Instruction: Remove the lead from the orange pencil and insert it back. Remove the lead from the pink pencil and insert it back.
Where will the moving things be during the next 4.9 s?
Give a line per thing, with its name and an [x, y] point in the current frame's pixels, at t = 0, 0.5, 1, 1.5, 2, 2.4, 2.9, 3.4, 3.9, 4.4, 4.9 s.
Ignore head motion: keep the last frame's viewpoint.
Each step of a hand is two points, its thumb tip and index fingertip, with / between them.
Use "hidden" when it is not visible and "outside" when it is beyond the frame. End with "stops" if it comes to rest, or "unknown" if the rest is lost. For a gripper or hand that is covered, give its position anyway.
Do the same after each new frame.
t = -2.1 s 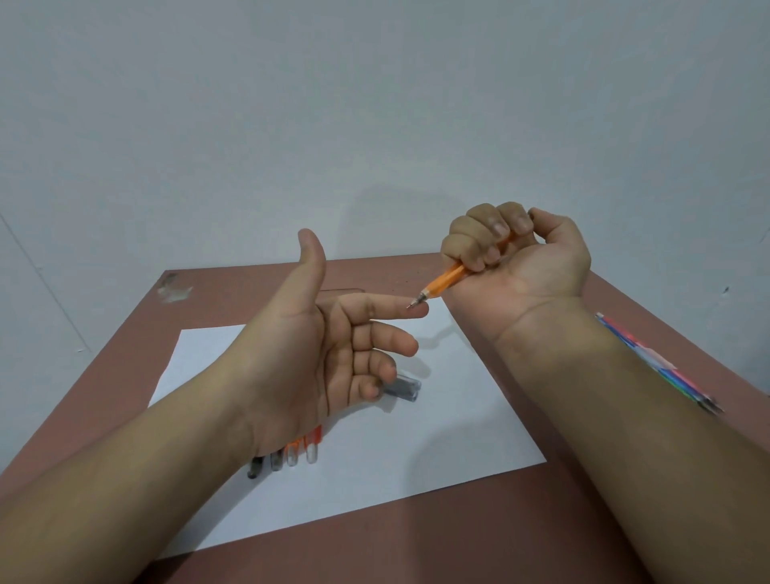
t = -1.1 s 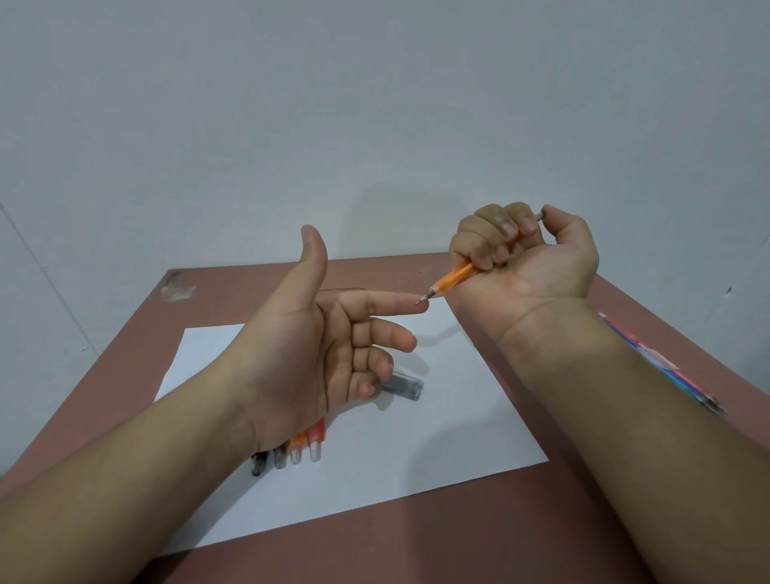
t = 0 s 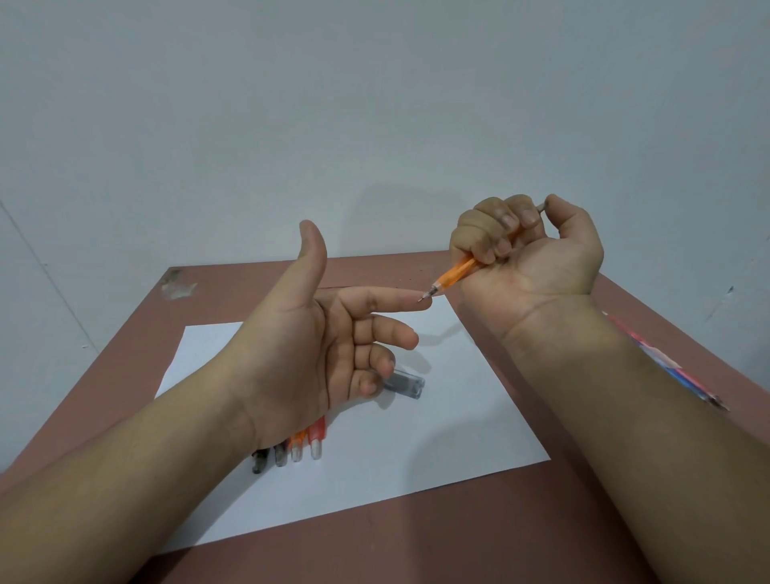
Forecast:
orange mechanical pencil with metal tip: [481, 253] [483, 254] [483, 253] [483, 251] [474, 255] [463, 254] [412, 248] [555, 285] [645, 379] [627, 380] [615, 376]
left hand: [316, 220]/[433, 308] [319, 221]/[432, 305] [334, 225]/[434, 305] [404, 322]/[425, 308] [408, 308]/[419, 307] [400, 303]/[405, 313] [371, 316]/[370, 327] [509, 364]/[504, 317] [626, 401]/[575, 375] [564, 397]/[543, 356] [325, 385]/[323, 334]
right hand: [536, 200]/[528, 228] [537, 206]/[530, 230] [533, 209]/[533, 229] [529, 210]/[532, 228] [521, 210]/[524, 230] [518, 195]/[502, 223] [399, 241]/[413, 215] [543, 268]/[532, 256] [632, 354]/[646, 375] [610, 351]/[607, 362] [422, 344]/[401, 329]

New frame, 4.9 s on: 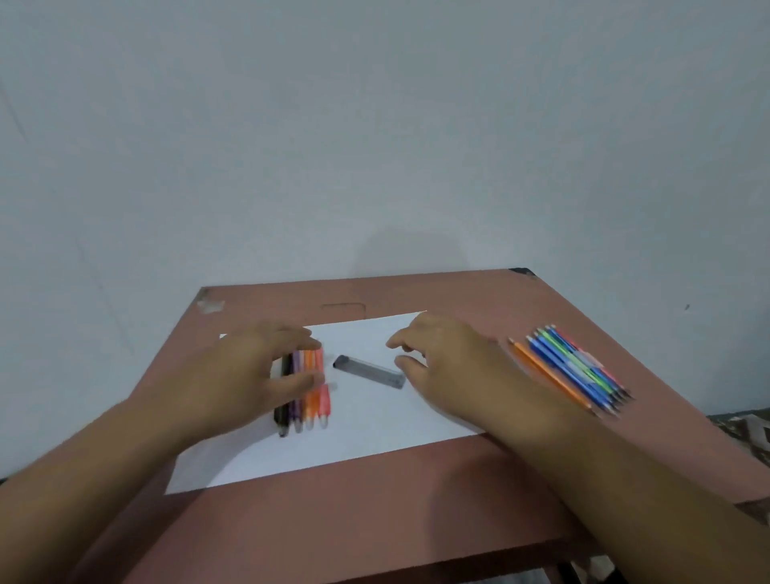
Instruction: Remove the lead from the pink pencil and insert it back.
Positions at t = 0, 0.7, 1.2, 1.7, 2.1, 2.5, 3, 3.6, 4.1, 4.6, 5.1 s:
pink mechanical pencil: [321, 385] [303, 385] [305, 292] [317, 280] [291, 298] [292, 301] [307, 307] [305, 307] [316, 309] [352, 309] [349, 316]
small clear pencil cap: [324, 423] [319, 423] [323, 257] [351, 261] [368, 318] [377, 320] stops
tiny white pencil eraser: hidden hidden hidden hidden [334, 285] [334, 286] [350, 296] [385, 322] [385, 329] [385, 336] [385, 336]
left hand: [325, 372]/[323, 338] [255, 382]/[264, 349] [292, 325]/[296, 287] [293, 301]/[319, 282] [269, 311]/[284, 305] [279, 312]/[288, 310] [291, 320]/[302, 311] [291, 318]/[299, 311] [296, 319]/[306, 310] [304, 311]/[304, 295] [304, 319]/[310, 313]
right hand: [396, 345]/[381, 335] [318, 384]/[307, 382] [330, 292]/[320, 284] [355, 263]/[351, 264] [374, 317]/[369, 325] [385, 320]/[384, 330] [358, 298]/[353, 290] [386, 317]/[385, 323] [366, 306]/[360, 285] [391, 292]/[384, 298] [393, 303]/[388, 310]

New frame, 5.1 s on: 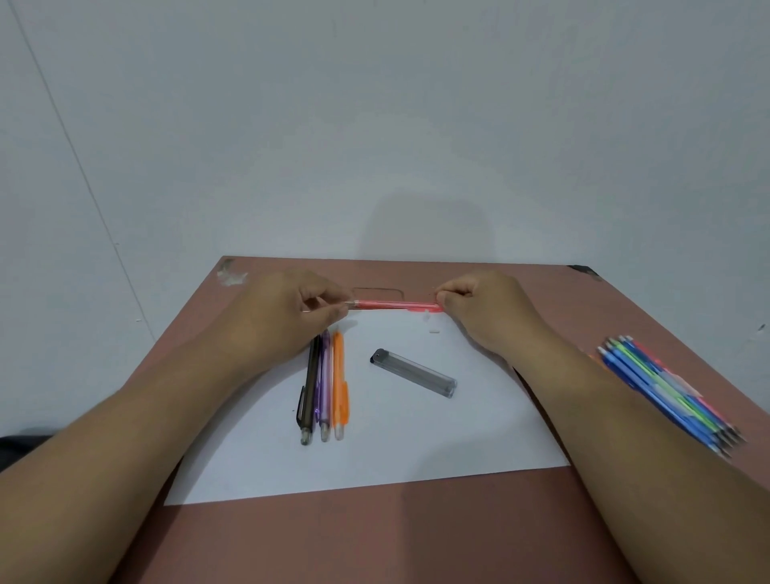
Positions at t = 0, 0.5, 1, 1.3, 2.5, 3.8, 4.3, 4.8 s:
clear lead case with black cap: [414, 372] [413, 375] [395, 339] [388, 314] [404, 286] [408, 277] [408, 281] [408, 275]
left hand: [344, 304]/[352, 298] [342, 298]/[349, 296] [365, 315]/[381, 300] [348, 291]/[368, 276] [350, 263]/[367, 262] [365, 292]/[384, 301] [365, 299]/[389, 307] [354, 298]/[370, 299]
right hand: [445, 294]/[437, 302] [396, 378]/[399, 364] [384, 337]/[387, 321] [392, 335]/[379, 331] [399, 295]/[380, 268] [431, 281]/[398, 210] [439, 283]/[390, 218] [429, 279]/[402, 226]

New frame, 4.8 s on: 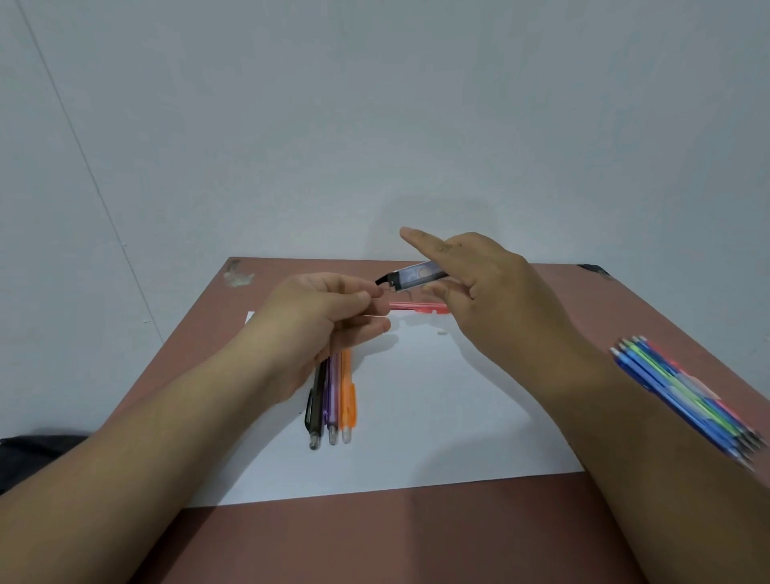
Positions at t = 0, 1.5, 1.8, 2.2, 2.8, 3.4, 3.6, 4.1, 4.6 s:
clear lead case with black cap: [416, 275] [441, 263] [437, 276] [422, 291] [412, 355] [409, 381] stops
thin graphite lead: [383, 291] [349, 257] [352, 258] [355, 262] [361, 269] [393, 292] [400, 289] [439, 261] [454, 254]
left hand: [362, 299]/[378, 300] [308, 269]/[315, 273] [310, 269]/[319, 277] [314, 268]/[321, 278] [326, 274]/[326, 283] [372, 295]/[372, 301] [381, 296]/[377, 300] [386, 297]/[389, 296] [406, 298]/[409, 298]
right hand: [438, 279]/[410, 225] [438, 268]/[437, 253] [429, 271]/[430, 266] [417, 292]/[418, 240] [398, 353]/[373, 304] [416, 298]/[405, 287] [421, 290]/[410, 291] [456, 270]/[447, 267] [463, 263]/[453, 265]

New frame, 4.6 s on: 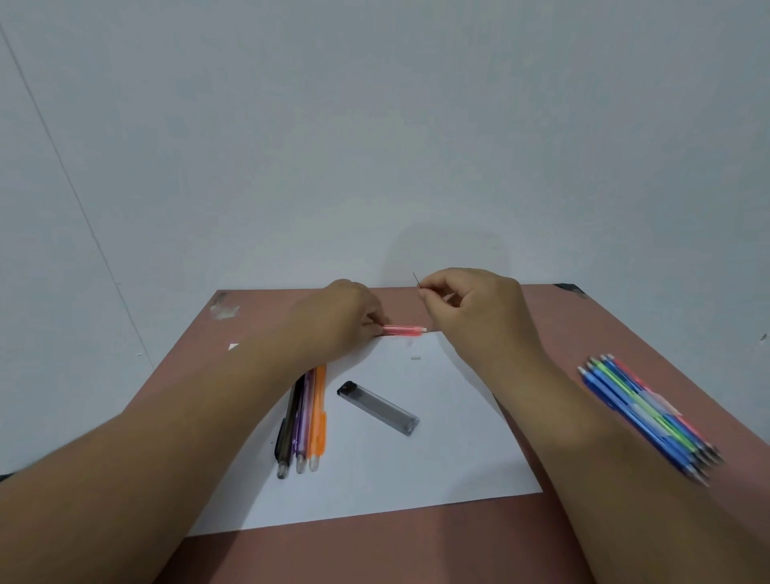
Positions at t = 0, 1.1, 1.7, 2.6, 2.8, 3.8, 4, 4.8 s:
pink mechanical pencil: [381, 330] [347, 306] [344, 298] [347, 303] [346, 304] [350, 303] [346, 299] [340, 300]
tiny white pencil eraser: [415, 358] [415, 358] [415, 358] [415, 358] [415, 358] [415, 358] [415, 358] [400, 294]
thin graphite lead: [419, 283] [376, 279] [368, 284] [371, 288] [371, 290] hidden hidden hidden
left hand: [382, 324]/[386, 324] [352, 304]/[362, 291] [348, 295]/[362, 284] [353, 299]/[363, 287] [353, 300]/[363, 287] [351, 309]/[360, 289] [352, 306]/[351, 292] [344, 304]/[347, 291]
right hand: [428, 291]/[418, 293] [388, 289]/[382, 278] [384, 286]/[378, 274] [386, 293]/[380, 282] [386, 295]/[378, 285] [409, 280]/[398, 265] [425, 310]/[414, 314] [410, 299]/[407, 302]

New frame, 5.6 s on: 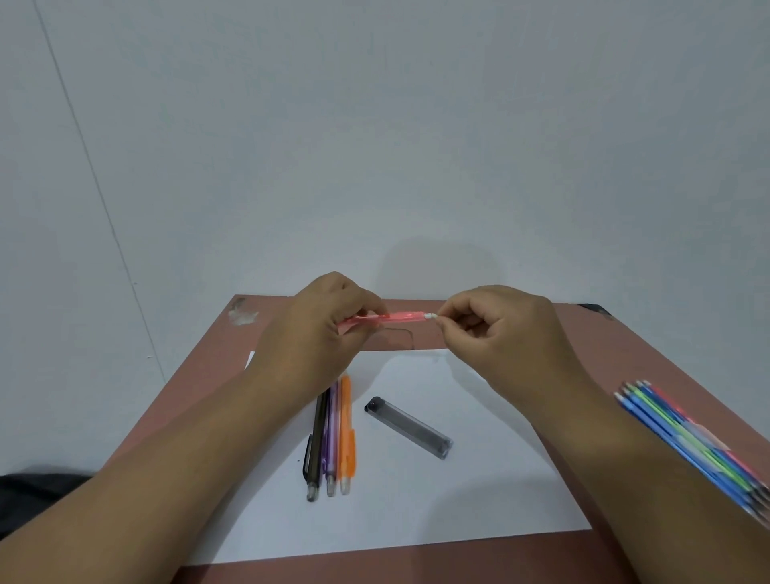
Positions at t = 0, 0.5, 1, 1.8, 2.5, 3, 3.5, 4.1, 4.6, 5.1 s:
pink mechanical pencil: [379, 319] [378, 324] [378, 324] [371, 329] [379, 326] [383, 327] [402, 325] [484, 298] [513, 304] [519, 310]
small clear pencil cap: hidden hidden hidden [434, 355] [426, 321] [429, 318] [441, 306] [534, 257] [566, 264] [582, 277]
tiny white pencil eraser: [434, 315] [430, 327] [431, 322] [418, 326] hidden hidden hidden hidden hidden hidden
left hand: [375, 323]/[384, 313] [374, 326]/[386, 317] [377, 329]/[385, 317] [367, 333]/[377, 322] [370, 334]/[382, 321] [376, 335]/[388, 321] [395, 337]/[409, 315] [429, 345]/[441, 334] [375, 271]/[464, 357] [370, 274]/[468, 354]
right hand: [444, 320]/[443, 328] [443, 325]/[440, 336] [441, 320]/[438, 330] [444, 350]/[434, 355] [436, 325]/[436, 318] [435, 324]/[433, 318] [437, 310]/[426, 315] [525, 254]/[504, 254] [562, 252]/[548, 272] [571, 270]/[567, 291]

